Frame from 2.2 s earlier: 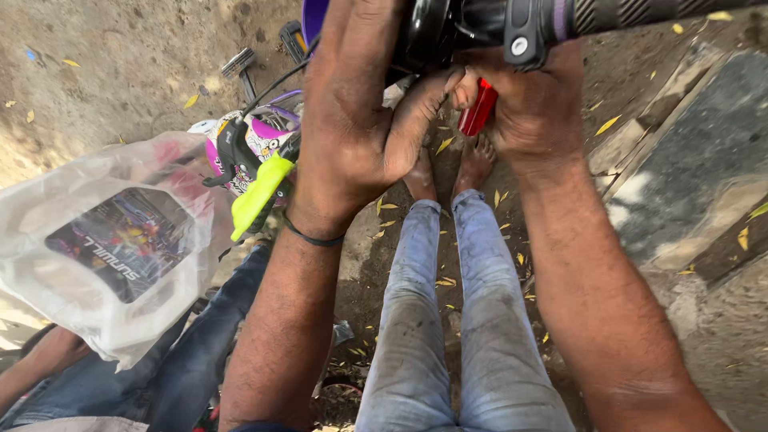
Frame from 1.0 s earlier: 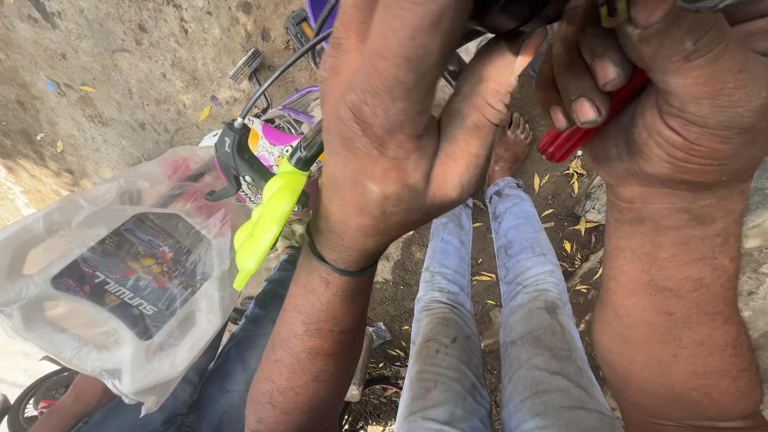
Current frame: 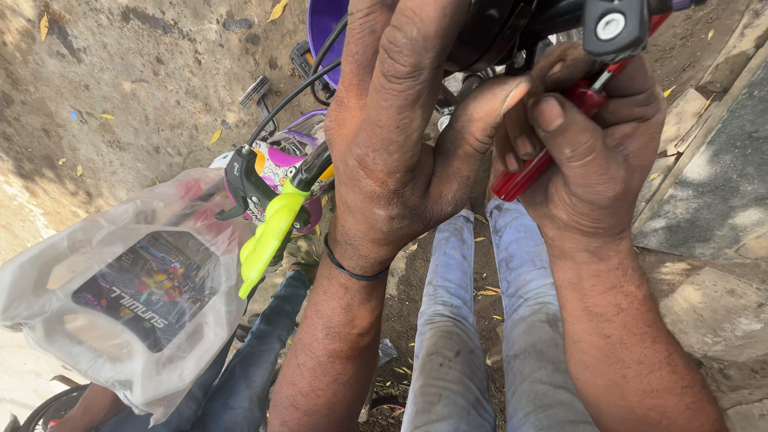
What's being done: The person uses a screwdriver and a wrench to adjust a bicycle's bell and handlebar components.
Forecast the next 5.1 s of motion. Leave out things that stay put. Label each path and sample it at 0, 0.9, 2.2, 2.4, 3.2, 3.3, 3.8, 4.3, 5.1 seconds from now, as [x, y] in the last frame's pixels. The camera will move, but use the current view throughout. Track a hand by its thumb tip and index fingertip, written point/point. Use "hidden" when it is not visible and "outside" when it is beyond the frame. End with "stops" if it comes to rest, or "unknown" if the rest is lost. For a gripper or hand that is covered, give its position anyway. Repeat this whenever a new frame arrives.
red-handled screwdriver: [584, 98] [547, 156] [619, 101] [613, 99] [564, 121] [562, 130] [579, 153] [602, 168] [601, 165]
black bicycle bell: [492, 30] [536, 30] [512, 7] [517, 6] [517, 5] [516, 8] outside [413, 1] outside
left hand: [498, 114]/[478, 40] [503, 130]/[481, 33] [504, 108]/outside [505, 106]/outside [512, 107]/outside [508, 109]/outside [492, 73]/outside [475, 84]/outside [510, 90]/outside
right hand: [563, 112]/[555, 95] [573, 111]/[552, 115] [561, 91]/[569, 87] [565, 86]/[560, 91] [592, 67]/[573, 74] [589, 78]/[570, 54] [563, 179]/[584, 104] [594, 195]/[616, 162] [590, 188]/[614, 140]

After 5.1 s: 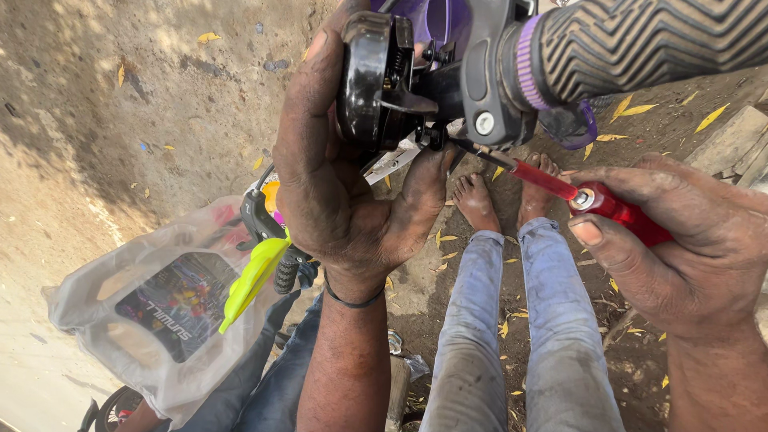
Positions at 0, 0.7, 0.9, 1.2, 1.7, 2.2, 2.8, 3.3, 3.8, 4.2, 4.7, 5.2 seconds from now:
red-handled screwdriver: [578, 198] [594, 185] [601, 177] [605, 183] [621, 173] [581, 204] [575, 185] [586, 166] [573, 183] [568, 183] [574, 178] [559, 179]
black bicycle bell: [374, 82] [399, 78] [413, 77] [415, 75] [432, 63] [434, 58] [420, 51] [422, 39] [428, 38] [429, 35] [434, 39] [415, 35]
left hand: [454, 147]/[314, 52] [461, 152]/[349, 37] [466, 143]/[365, 38] [460, 133]/[370, 29] [468, 130]/[384, 39] [462, 134]/[390, 41] [462, 130]/[381, 35] [447, 137]/[380, 50] [454, 126]/[388, 46] [452, 121]/[387, 45] [462, 126]/[392, 37] [447, 106]/[355, 14]
right hand: [569, 222]/[590, 173] [608, 219]/[645, 163] [599, 206]/[632, 152] [606, 215]/[625, 177] [593, 219]/[602, 170] [595, 214]/[591, 181] [567, 216]/[596, 168] [582, 193]/[625, 158] [568, 211]/[599, 169] [568, 211]/[596, 167] [566, 201]/[596, 160] [572, 200]/[600, 166]

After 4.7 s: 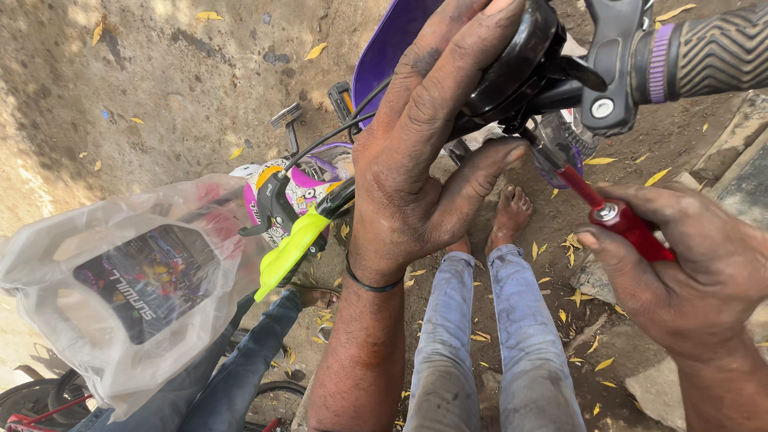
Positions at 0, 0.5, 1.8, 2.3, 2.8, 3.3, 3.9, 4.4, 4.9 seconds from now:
red-handled screwdriver: [602, 209] [589, 208] [590, 207] [587, 215] [588, 206] [582, 214] [638, 177] [639, 180] [637, 168]
black bicycle bell: [518, 60] [524, 56] [522, 49] [527, 57] [525, 27] [509, 34] [402, 47] [339, 26] [341, 26]
left hand: [522, 147]/[482, 52] [512, 126]/[458, 25] [523, 121]/[462, 24] [501, 129]/[462, 34] [494, 119]/[461, 18] [499, 116]/[453, 21] [517, 62]/outside [547, 21]/outside [515, 17]/outside
right hand: [594, 230]/[625, 195] [601, 229]/[631, 201] [588, 240]/[606, 186] [609, 239]/[608, 196] [592, 241]/[620, 215] [574, 225]/[611, 207] [636, 214]/[664, 170] [644, 210]/[651, 159] [650, 193]/[660, 144]

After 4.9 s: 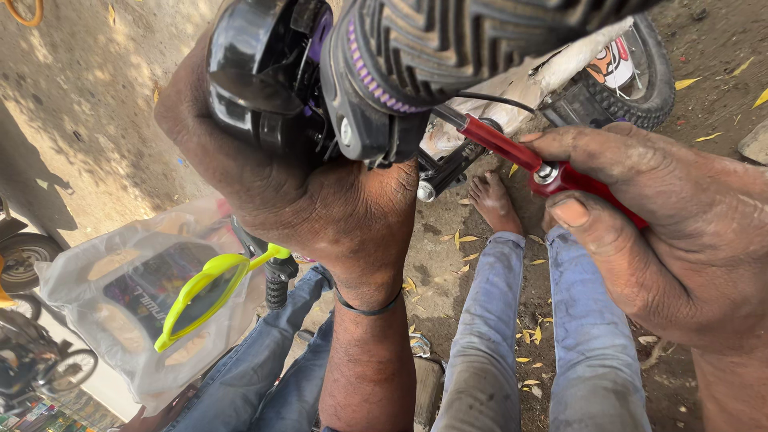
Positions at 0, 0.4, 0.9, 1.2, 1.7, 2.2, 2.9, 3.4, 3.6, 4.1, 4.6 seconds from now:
red-handled screwdriver: [542, 173] [518, 182] [516, 163] [500, 148] [518, 140] [497, 123] [576, 241] [538, 63] [567, 84] [613, 147] outside
child's bicycle with purple basket: [438, 150] [438, 150] [438, 150] [438, 150] [438, 150] [438, 150] [438, 150] [319, 244] [328, 263] [356, 297] [346, 302]
black bicycle bell: [266, 78] [274, 75] [290, 67] [265, 43] [268, 31] [273, 30] [333, 50] outside stops
left hand: [370, 58]/[245, 43] [374, 32]/[244, 21] [368, 52]/[255, 33] [352, 37]/[218, 14] [341, 28]/[196, 1] [356, 37]/[190, 7] [406, 108]/[262, 13] [417, 351]/[398, 330] [407, 355]/[391, 334] [399, 338]/[390, 324] [394, 327]/[386, 314]
right hand: [561, 197]/[560, 145] [531, 190]/[510, 152] [528, 179]/[509, 117] [517, 161]/[497, 111] [536, 151]/[507, 103] [509, 147]/[490, 92] [473, 184]/[491, 133] [491, 115]/[545, 86] [519, 124]/[572, 88] [543, 164]/[605, 148] [722, 414]/outside

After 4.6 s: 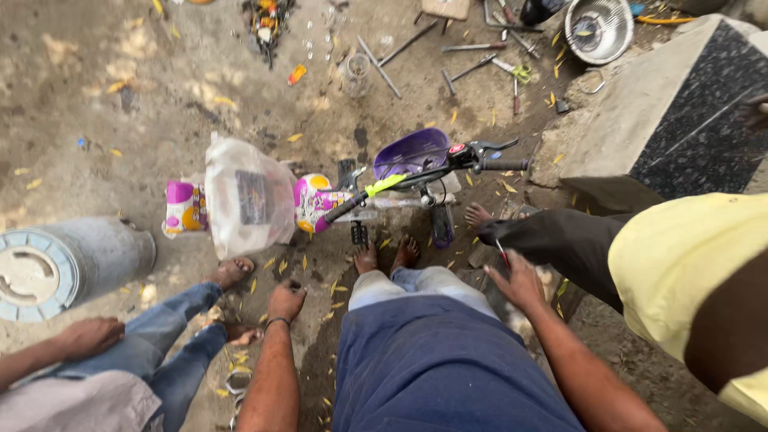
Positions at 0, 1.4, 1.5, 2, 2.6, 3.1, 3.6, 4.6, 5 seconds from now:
red-handled screwdriver: [505, 259] [541, 256] [556, 253] [568, 244] [548, 204] [642, 177] [628, 152] [600, 100] [571, 88]
child's bicycle with purple basket: [360, 198] [360, 198] [360, 198] [360, 198] [299, 205] [362, 212] [332, 188] [333, 166] [335, 160]
left hand: [307, 285]/[299, 280] [326, 275]/[318, 271] [354, 266]/[343, 259] [351, 289]/[343, 287] [379, 186]/[390, 186] [420, 175]/[436, 176] [417, 161]/[422, 166] [405, 181]/[391, 176] [405, 188]/[391, 188]
right hand: [484, 269]/[500, 255] [519, 248]/[524, 249] [532, 245]/[536, 247] [540, 233]/[547, 237] [527, 201]/[533, 202] [624, 186]/[629, 187] unknown

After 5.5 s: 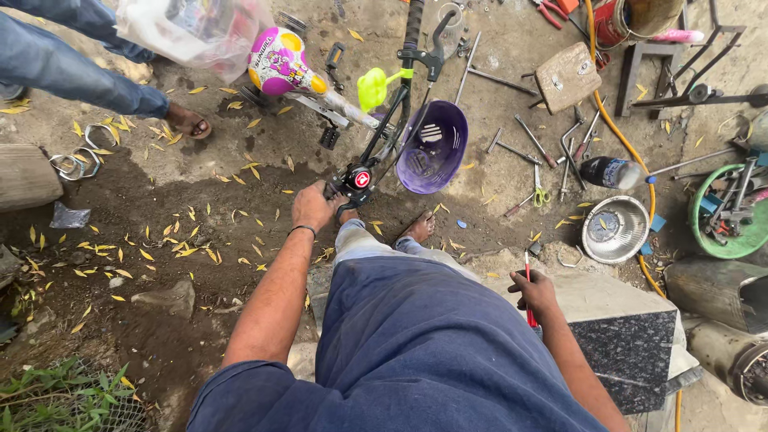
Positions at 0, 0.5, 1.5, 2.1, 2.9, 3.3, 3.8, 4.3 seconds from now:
red-handled screwdriver: [528, 286] [528, 266] [495, 278] [519, 246] [524, 265] [537, 245] [609, 206] [612, 52]
child's bicycle with purple basket: [350, 114] [346, 116] [330, 115] [330, 115] [330, 115] [353, 115] [367, 100] [383, 116]
left hand: [340, 201]/[326, 193] [327, 200]/[315, 186] [429, 283]/[437, 275] [431, 298]/[435, 290] [424, 237]/[426, 231] [426, 201]/[424, 193] [454, 156]/[452, 151] [457, 188]/[452, 185]
right hand: [511, 271]/[513, 273] [518, 268]/[518, 265] [485, 267]/[487, 262] [513, 254]/[517, 244] [524, 272]/[520, 254] [540, 250]/[533, 234] [608, 200]/[600, 192] [615, 53]/[608, 49]

